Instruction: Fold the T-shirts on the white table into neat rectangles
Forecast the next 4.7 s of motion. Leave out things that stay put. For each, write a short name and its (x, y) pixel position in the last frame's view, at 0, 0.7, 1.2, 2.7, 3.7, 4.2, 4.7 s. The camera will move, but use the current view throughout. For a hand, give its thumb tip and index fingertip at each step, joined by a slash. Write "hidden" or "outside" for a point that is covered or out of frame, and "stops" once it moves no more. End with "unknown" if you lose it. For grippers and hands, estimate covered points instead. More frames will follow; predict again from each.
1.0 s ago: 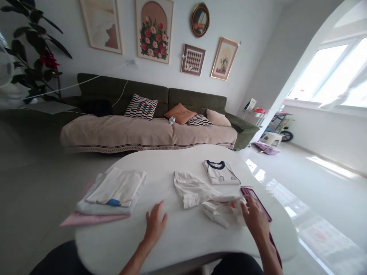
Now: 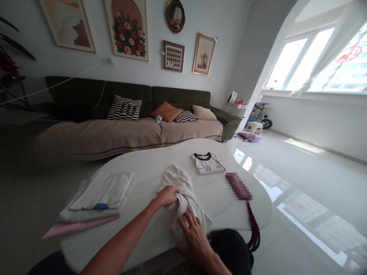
white T-shirt with pink print: (185, 200) (185, 188) (198, 154) (186, 167) (174, 138) (189, 146) (192, 180)
left hand: (177, 199)/(180, 197) (171, 175)/(174, 170) (159, 113)/(160, 113) (161, 127)/(155, 134) (145, 82)/(141, 87) (151, 114)/(147, 119) (148, 163)/(146, 168)
right hand: (181, 248)/(180, 219) (201, 193)/(205, 187) (240, 103)/(238, 101) (236, 132)/(236, 134) unknown

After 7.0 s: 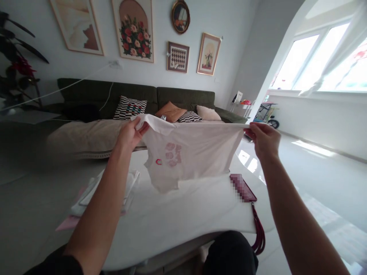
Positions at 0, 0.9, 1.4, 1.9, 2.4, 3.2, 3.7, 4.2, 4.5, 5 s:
white T-shirt with pink print: (186, 151) (187, 202) (186, 186) (186, 188) (186, 198) (189, 198) (191, 200) (191, 203) stops
left hand: (141, 119)/(142, 119) (152, 232)/(147, 239) (153, 184)/(151, 184) (148, 200)/(147, 202) (165, 204)/(163, 192) (169, 166)/(167, 165) (168, 185)/(172, 179) (165, 182)/(165, 179) (170, 193)/(164, 180) (167, 189)/(164, 179)

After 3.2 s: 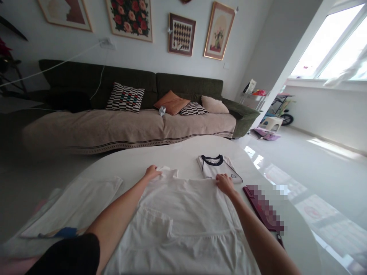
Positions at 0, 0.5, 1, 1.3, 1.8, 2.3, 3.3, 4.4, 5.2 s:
white T-shirt with pink print: (186, 222) (190, 234) (189, 234) (190, 234) (186, 239) (189, 235) (183, 236) (148, 239) (156, 243)
left hand: (162, 174)/(160, 171) (156, 210)/(163, 199) (153, 201)/(154, 195) (160, 216)/(154, 194) (157, 210)/(154, 193) (164, 213)/(162, 197) (170, 252)/(171, 227) (119, 233)/(120, 216) (129, 200)/(134, 199)
right hand: (220, 183)/(216, 181) (230, 202)/(226, 200) (230, 208)/(225, 208) (239, 208)/(231, 206) (177, 209)/(174, 208) (229, 201)/(232, 198) (226, 204)/(227, 200) outside/(133, 247) (168, 234)/(162, 234)

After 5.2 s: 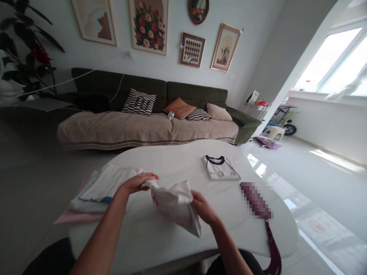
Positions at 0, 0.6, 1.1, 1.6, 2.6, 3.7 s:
white T-shirt with pink print: (177, 203) (182, 201) (185, 208) (204, 223) hidden (225, 171)
white T-shirt with blue cartoon print: (107, 184) (107, 184) (107, 184) (107, 184) (111, 184) (184, 198)
left hand: (156, 178)/(158, 179) (168, 193)/(167, 191) (173, 211)/(171, 210) (196, 219)/(197, 207) (131, 188)/(129, 185) (183, 204)/(185, 202)
right hand: (185, 197)/(180, 199) (201, 200)/(202, 199) (204, 212)/(205, 213) (225, 225)/(222, 218) unknown

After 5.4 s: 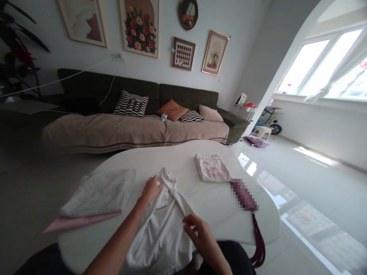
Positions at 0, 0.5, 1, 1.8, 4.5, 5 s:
white T-shirt with blue cartoon print: (163, 229) (186, 229) (187, 161) (169, 204) (184, 198) (181, 200)
right hand: (184, 234)/(183, 230) (228, 225)/(225, 217) unknown

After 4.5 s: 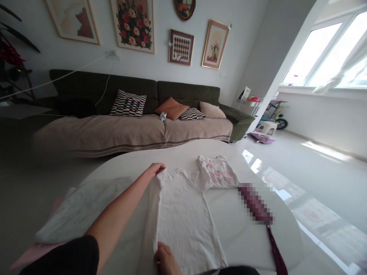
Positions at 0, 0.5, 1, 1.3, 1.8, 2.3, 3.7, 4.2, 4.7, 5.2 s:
white T-shirt with blue cartoon print: (185, 220) (181, 222) (181, 219) (179, 216) (168, 216) (169, 222) (167, 235) (171, 220) (173, 202) (175, 212)
left hand: (165, 163)/(164, 165) (165, 191)/(165, 182) (169, 188)/(168, 178) (168, 188)/(171, 180) (166, 191)/(169, 186) (163, 175)/(164, 175) unknown
right hand: (154, 250)/(151, 253) (152, 263)/(159, 245) unknown

